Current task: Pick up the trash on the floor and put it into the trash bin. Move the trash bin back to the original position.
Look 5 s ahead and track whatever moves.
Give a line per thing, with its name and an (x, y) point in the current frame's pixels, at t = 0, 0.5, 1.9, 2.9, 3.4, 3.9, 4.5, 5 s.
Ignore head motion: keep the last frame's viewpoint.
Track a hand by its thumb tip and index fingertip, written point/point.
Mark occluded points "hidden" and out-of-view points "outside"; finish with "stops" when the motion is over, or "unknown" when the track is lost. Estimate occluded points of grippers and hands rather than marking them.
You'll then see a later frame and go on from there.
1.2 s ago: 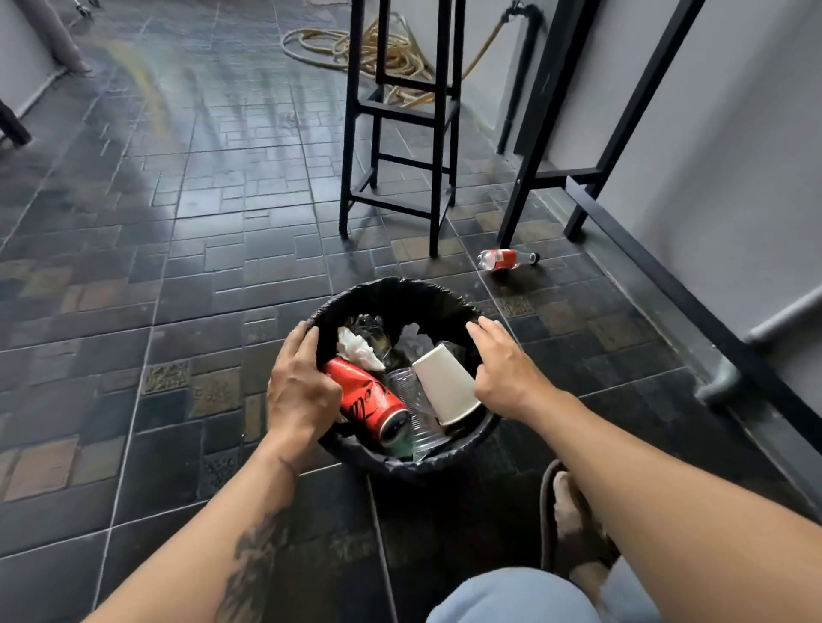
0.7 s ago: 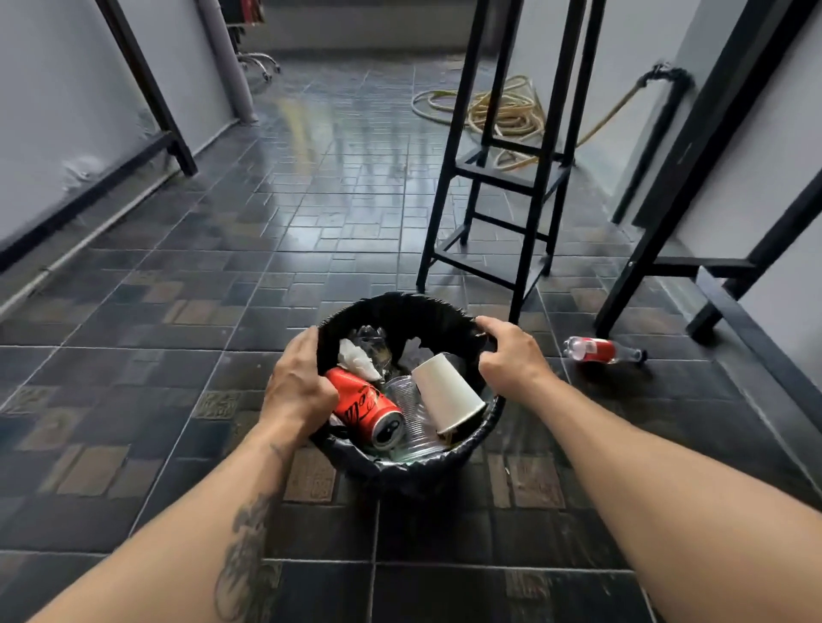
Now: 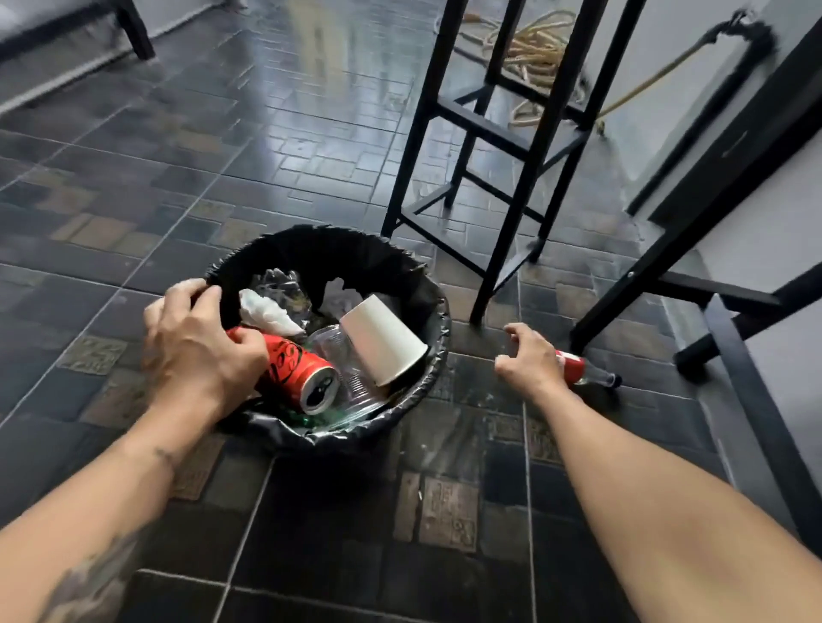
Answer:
trash bin with black liner: (321, 340) (322, 321) (328, 334) hidden hidden hidden hidden hidden
small plastic bottle with red label: (578, 370) (579, 368) (313, 289) hidden hidden hidden hidden hidden
left hand: (241, 333)/(216, 300) (240, 328)/(223, 282) (231, 345)/(225, 273) unknown
right hand: (498, 360)/(503, 330) (528, 389)/(527, 356) (348, 282)/(343, 220) unknown

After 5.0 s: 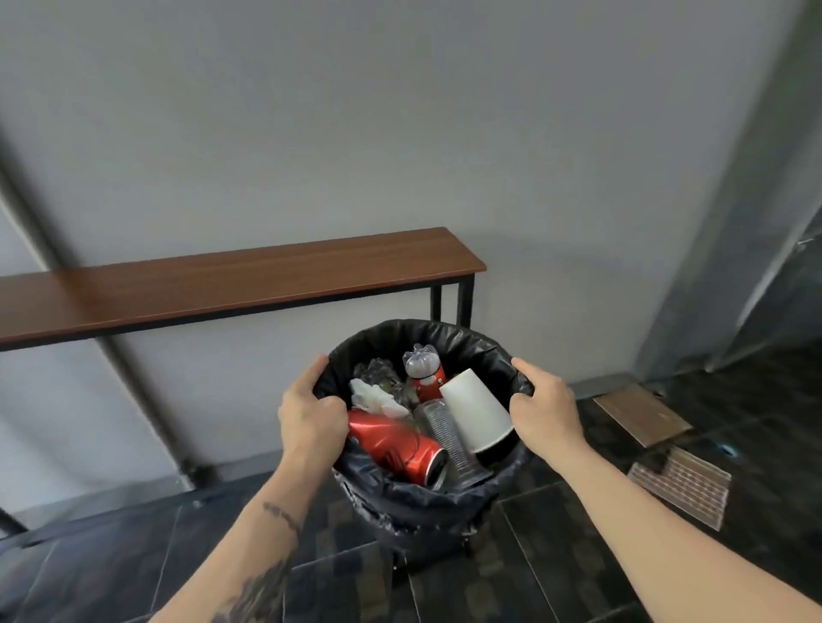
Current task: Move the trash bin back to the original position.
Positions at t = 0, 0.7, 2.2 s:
trash bin with black liner: (423, 434) (556, 323) (505, 429)
small plastic bottle with red label: (425, 372) (565, 293) (501, 417)
left hand: (330, 413)/(334, 356) (501, 298)/(507, 272) (483, 431)/(480, 425)
right hand: (520, 401)/(510, 357) (634, 323)/(633, 299) (534, 426)/(525, 410)

